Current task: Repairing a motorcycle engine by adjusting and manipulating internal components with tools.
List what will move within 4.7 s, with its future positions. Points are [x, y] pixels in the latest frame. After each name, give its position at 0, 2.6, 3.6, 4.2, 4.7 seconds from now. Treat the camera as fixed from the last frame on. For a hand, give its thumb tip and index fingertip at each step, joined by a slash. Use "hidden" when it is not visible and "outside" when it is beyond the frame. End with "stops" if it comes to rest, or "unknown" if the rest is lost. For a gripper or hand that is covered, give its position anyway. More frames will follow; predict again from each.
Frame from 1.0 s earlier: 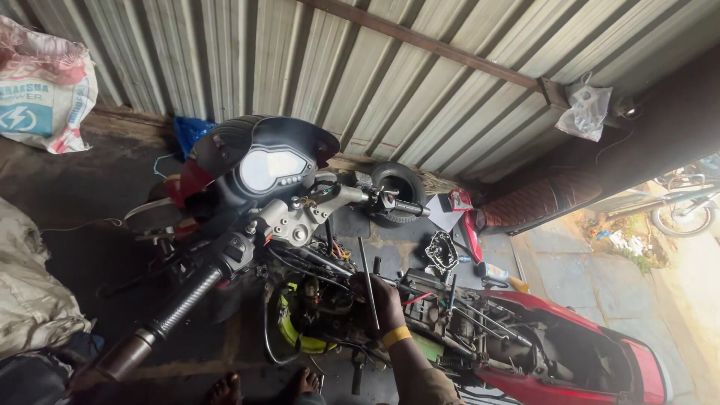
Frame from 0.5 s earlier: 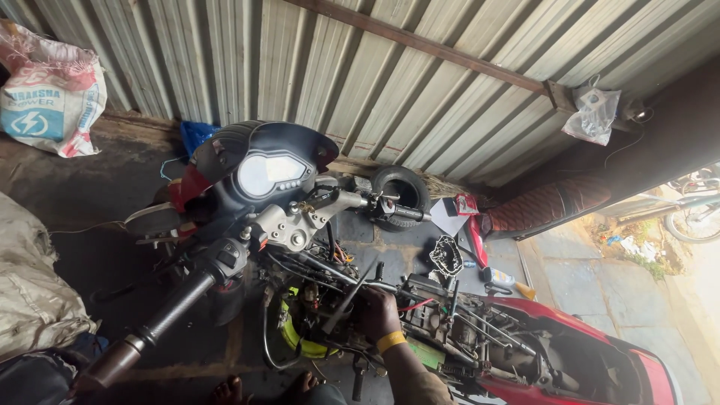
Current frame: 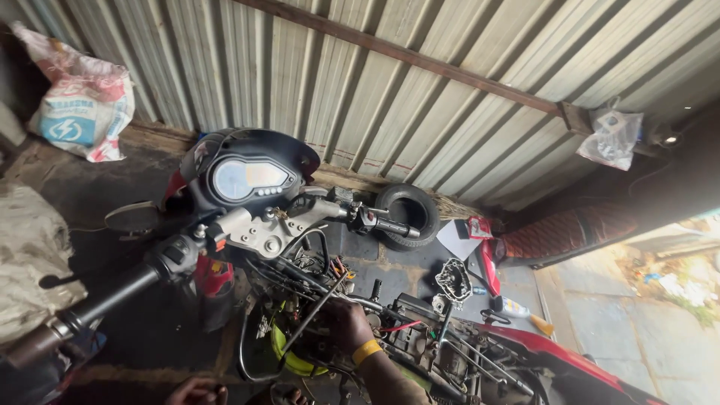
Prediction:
left hand: [215, 397]/[215, 390] [319, 309]/[320, 307] [307, 305]/[312, 301] [309, 307]/[313, 300] [316, 307]/[321, 304]

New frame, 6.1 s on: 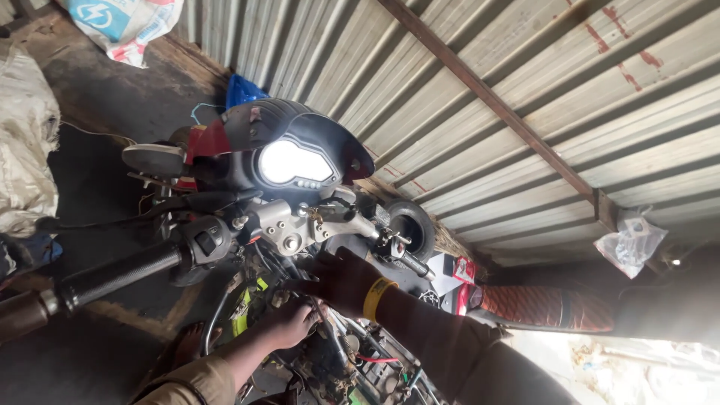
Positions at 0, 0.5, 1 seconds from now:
metal T-handle socket wrench: [307, 299] [309, 303] [324, 307]
left hand: [319, 315]/[316, 313] [323, 322]/[321, 318] [327, 324]/[330, 322]
right hand: [316, 301]/[315, 290] [325, 300]/[315, 290] [333, 305]/[324, 293]

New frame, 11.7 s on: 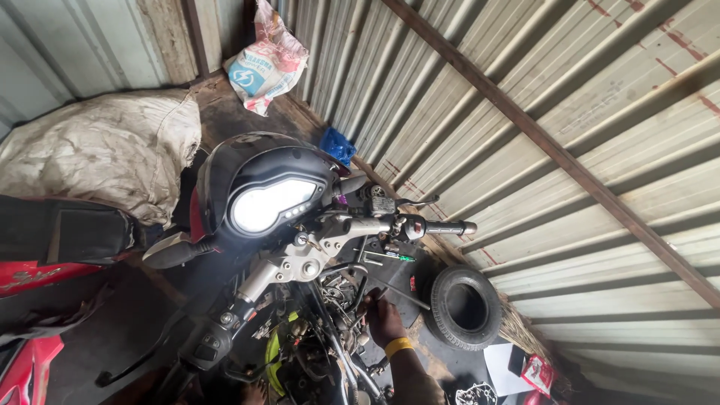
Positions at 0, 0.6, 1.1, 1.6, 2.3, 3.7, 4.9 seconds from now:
metal T-handle socket wrench: [389, 288] [389, 285] [377, 294] [374, 287] [361, 285] [407, 346] [366, 311]
motorcycle handlebar with instrument cluster and headlight cowl: hidden hidden [308, 258] [306, 256] [322, 247] stops
right hand: [368, 298]/[365, 303] [370, 299]/[367, 303] [364, 308]/[355, 301] [357, 304]/[365, 295] [350, 308]/[351, 300] outside outside

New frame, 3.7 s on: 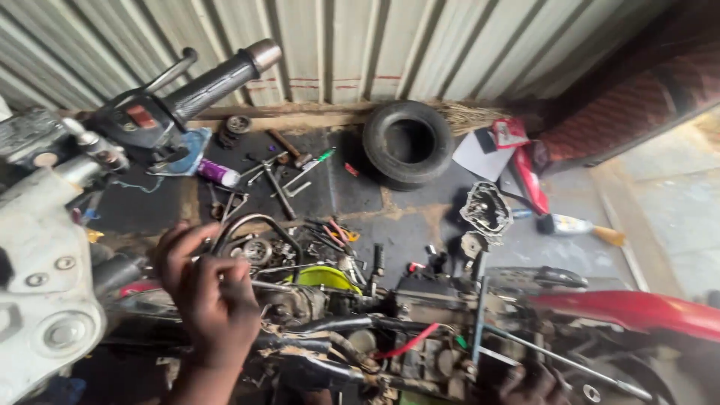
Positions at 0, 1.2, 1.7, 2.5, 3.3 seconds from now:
metal T-handle socket wrench: [257, 286] [222, 282] [271, 281] [226, 294] [241, 322]
left hand: [258, 241]/[249, 251] [156, 288]/[140, 267] [213, 279]/[232, 266] [203, 247]/[204, 239] [225, 272]/[188, 289]
right hand: [530, 382]/[547, 379] [518, 364]/[530, 361] [517, 370]/[532, 369] [513, 377]/[539, 376] [527, 380]/[549, 371]

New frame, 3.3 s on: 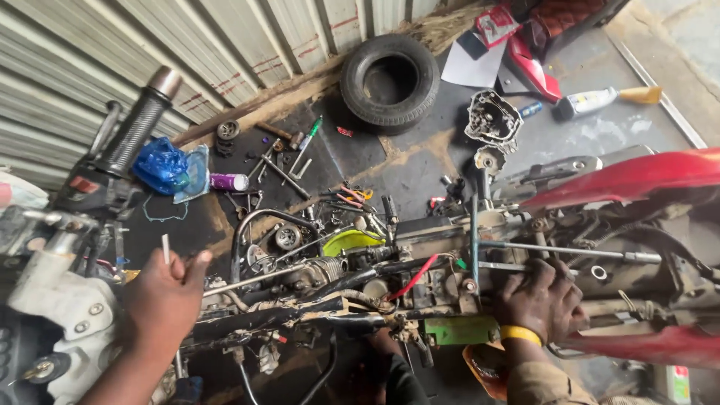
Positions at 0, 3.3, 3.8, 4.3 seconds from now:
metal T-handle socket wrench: [231, 286] [151, 249] [159, 236] [144, 250]
motorcycle handlebar with instrument cluster and headlight cowl: [62, 321] hidden hidden [36, 372]
right hand: [514, 274]/[535, 260] [157, 275]/[161, 269] [157, 259]/[164, 251] [130, 243]/[128, 237]

